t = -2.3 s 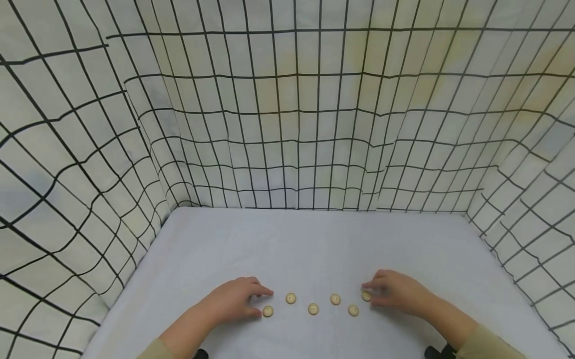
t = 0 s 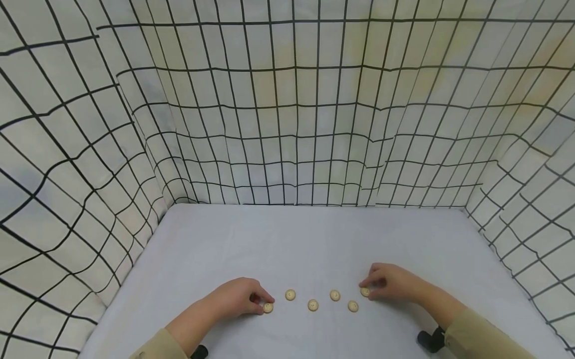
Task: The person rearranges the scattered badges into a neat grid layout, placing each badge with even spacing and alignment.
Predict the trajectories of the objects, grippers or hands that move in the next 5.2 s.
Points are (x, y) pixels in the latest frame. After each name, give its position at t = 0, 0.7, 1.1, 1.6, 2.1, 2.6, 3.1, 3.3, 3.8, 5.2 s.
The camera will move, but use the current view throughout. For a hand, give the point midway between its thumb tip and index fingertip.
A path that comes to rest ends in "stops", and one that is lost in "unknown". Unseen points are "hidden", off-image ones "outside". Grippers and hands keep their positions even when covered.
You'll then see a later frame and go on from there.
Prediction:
small round tan badge: (365, 291) (365, 291) (366, 291) (363, 284) (348, 271) (334, 259) (322, 247) (316, 245) (306, 237) (303, 234)
right hand: (350, 291) (352, 291) (352, 290) (349, 283) (336, 272) (321, 260) (309, 248) (304, 245) (295, 237) (291, 235)

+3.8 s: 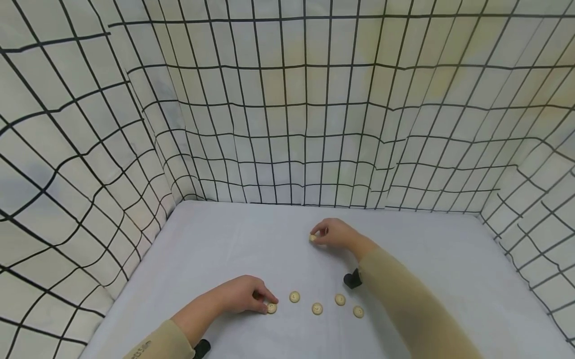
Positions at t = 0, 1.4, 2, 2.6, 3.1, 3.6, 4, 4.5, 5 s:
right hand: (301, 238) (297, 235) (301, 233) (311, 233) (324, 237) (334, 251) (339, 266) (346, 290) (345, 300)

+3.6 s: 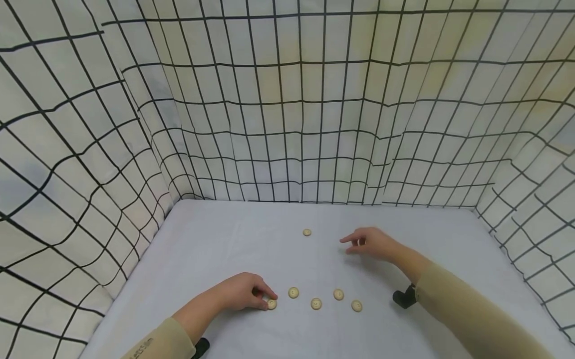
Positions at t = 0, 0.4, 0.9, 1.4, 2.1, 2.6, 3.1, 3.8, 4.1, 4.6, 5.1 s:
small round tan badge: (357, 306) (357, 306) (357, 306) (357, 306) (356, 305) (356, 306) (356, 306) (357, 305) (359, 302) (358, 296) (353, 284)
right hand: (332, 247) (337, 262) (343, 285) (343, 295) (342, 304) (343, 305) (342, 306) (343, 305) (345, 302) (345, 295) (340, 284)

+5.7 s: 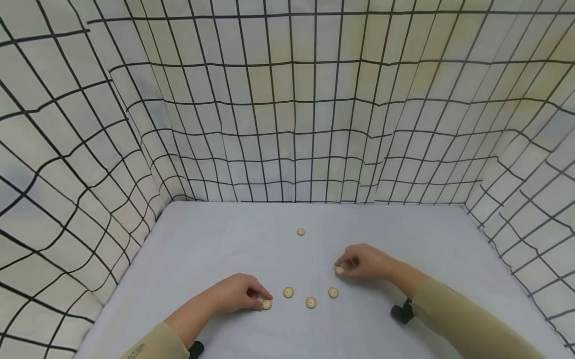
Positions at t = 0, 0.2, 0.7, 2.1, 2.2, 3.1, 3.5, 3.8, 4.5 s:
small round tan badge: (340, 269) (337, 266) (332, 253) (322, 232) stops
right hand: (326, 271) (323, 267) (319, 254) (310, 232) (310, 232) (310, 231) (311, 231) (313, 234) (316, 250)

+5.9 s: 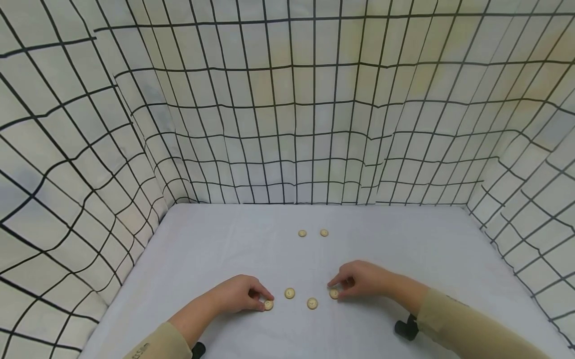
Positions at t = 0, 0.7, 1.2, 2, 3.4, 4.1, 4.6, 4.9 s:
small round tan badge: (334, 293) (334, 293) (335, 294) (335, 291) (345, 255) (344, 241) (346, 233) (346, 231)
right hand: (322, 293) (321, 294) (322, 295) (322, 291) (333, 257) (332, 242) (334, 233) (334, 232)

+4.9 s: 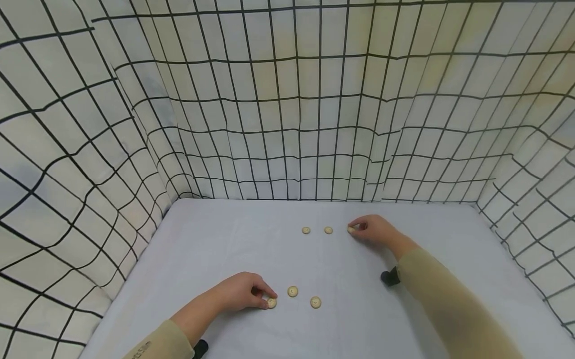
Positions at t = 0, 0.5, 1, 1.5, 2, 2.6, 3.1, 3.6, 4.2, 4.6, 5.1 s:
right hand: (338, 229) (338, 229) (338, 229) (339, 229) (338, 236) (328, 256) (316, 270) (309, 283) (304, 300) stops

